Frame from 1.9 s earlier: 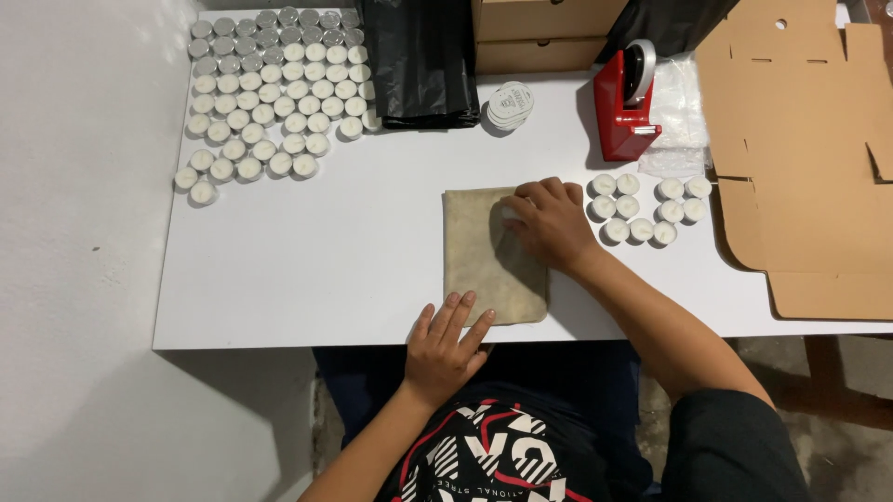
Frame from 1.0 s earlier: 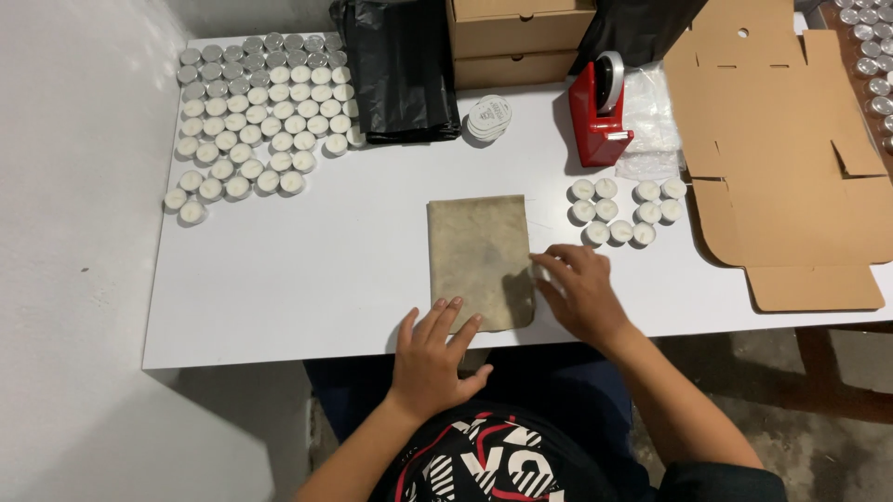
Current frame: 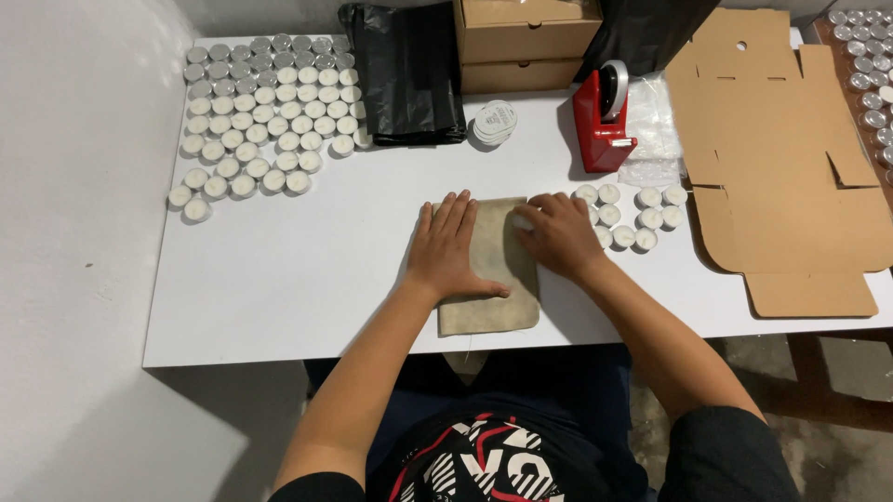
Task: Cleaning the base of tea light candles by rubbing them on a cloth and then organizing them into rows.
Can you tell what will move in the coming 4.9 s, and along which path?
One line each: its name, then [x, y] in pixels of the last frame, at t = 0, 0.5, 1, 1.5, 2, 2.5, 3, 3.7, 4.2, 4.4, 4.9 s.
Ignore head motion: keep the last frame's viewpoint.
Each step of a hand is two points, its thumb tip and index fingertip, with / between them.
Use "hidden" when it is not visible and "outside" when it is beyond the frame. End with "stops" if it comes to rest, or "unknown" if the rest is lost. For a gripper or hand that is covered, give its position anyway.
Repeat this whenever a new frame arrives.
white tea light candle: [522, 220] [519, 194] [492, 216] [479, 214] [505, 200] [483, 238] [489, 233] [506, 207] [487, 222] [480, 225] [478, 224]
left hand: [509, 295]/[475, 203] [509, 295]/[473, 203] [509, 295]/[469, 201] [506, 299]/[456, 200] stops
right hand: [519, 233]/[518, 210] [518, 197]/[517, 183] [493, 226]/[489, 208] [483, 227]/[473, 207] [505, 210]/[504, 191] [484, 249]/[476, 226] [487, 243]/[478, 221] [517, 206]/[504, 191] [482, 231]/[479, 217] [481, 240]/[479, 216] [475, 241]/[476, 215]

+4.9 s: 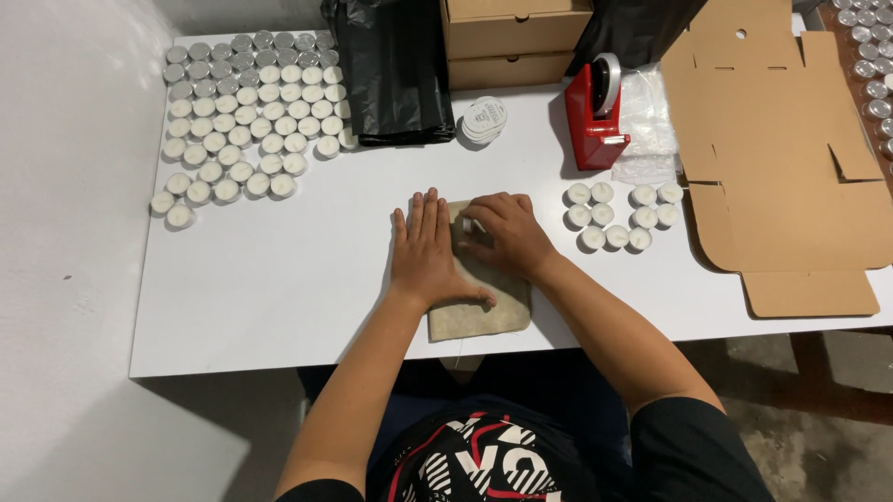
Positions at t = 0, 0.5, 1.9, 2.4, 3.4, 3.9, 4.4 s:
white tea light candle: [467, 224] [471, 227] [481, 208] [478, 208] [468, 244] [472, 226] [479, 206]
right hand: [465, 242]/[465, 215] [471, 231]/[465, 215] [480, 222]/[482, 198] [477, 223]/[477, 199] [465, 260]/[466, 232] [471, 239]/[472, 214] [478, 222]/[479, 196]

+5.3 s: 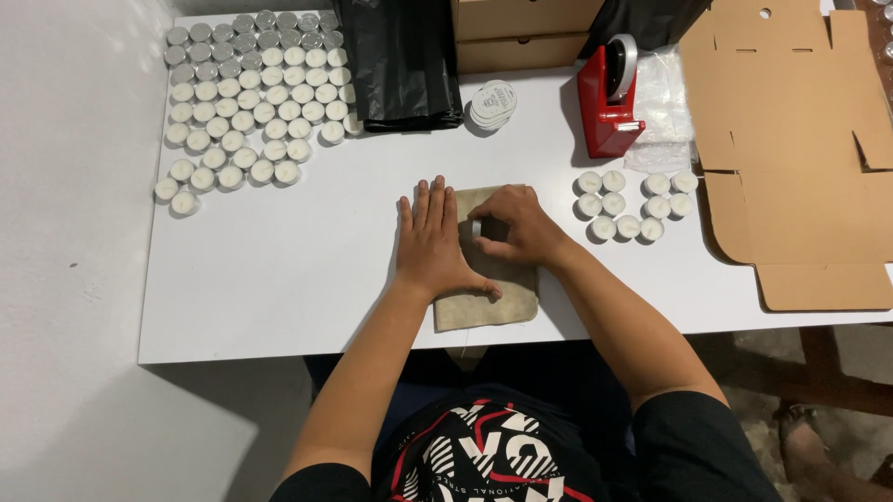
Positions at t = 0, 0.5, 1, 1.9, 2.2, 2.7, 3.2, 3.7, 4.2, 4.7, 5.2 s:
white tea light candle: [477, 227] [475, 218] [478, 211] [482, 214] [480, 218] [480, 202] [482, 222] stops
right hand: [473, 242]/[470, 215] [473, 232]/[473, 203] [475, 230]/[471, 199] [477, 214]/[473, 203] [479, 230]/[475, 201] [481, 217]/[480, 189] [475, 243]/[472, 203] [471, 248]/[470, 200] [473, 236]/[470, 211] [480, 234]/[473, 204] [473, 242]/[468, 199]

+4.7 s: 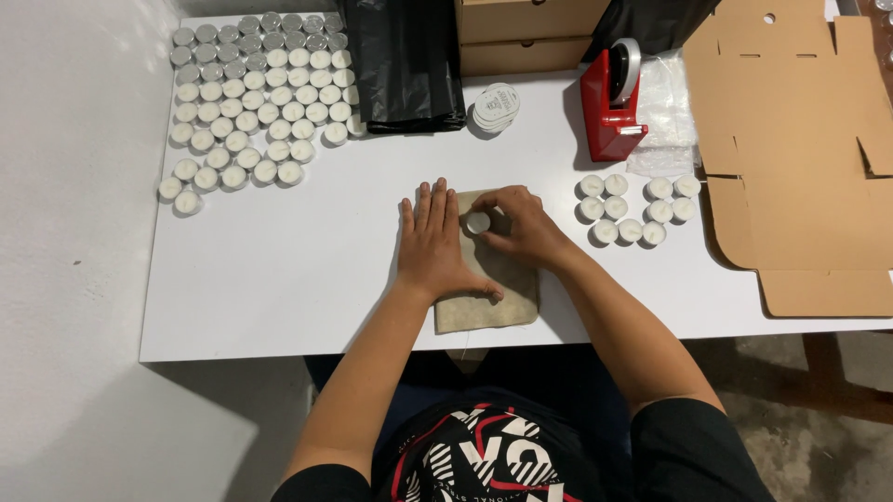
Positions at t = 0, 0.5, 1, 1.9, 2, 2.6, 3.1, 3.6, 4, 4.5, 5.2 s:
white tea light candle: [477, 222] [479, 222] [478, 221] [478, 219] [477, 229] [550, 231] [637, 268] stops
folded beige cloth: [486, 259] [486, 259] [486, 259] [486, 259] [486, 259] [486, 259] [486, 259] [486, 259] [475, 262] [446, 263] [412, 263]
left hand: [506, 299]/[453, 192] [507, 298]/[454, 192] [506, 299]/[453, 192] [505, 299]/[454, 193] [504, 298]/[453, 191] [496, 273]/[461, 193] [508, 273]/[470, 208] [528, 333]/[502, 248] [513, 334]/[495, 251] [478, 336]/[459, 253] [435, 340]/[413, 256]
right hand: [483, 236]/[477, 206] [476, 244]/[471, 201] [474, 236]/[474, 204] [476, 237]/[473, 198] [474, 245]/[472, 210] [572, 227]/[543, 216] [630, 271]/[642, 265] [557, 288]/[565, 272] [508, 310]/[512, 269] [496, 316]/[504, 270] [682, 185]/[684, 167]

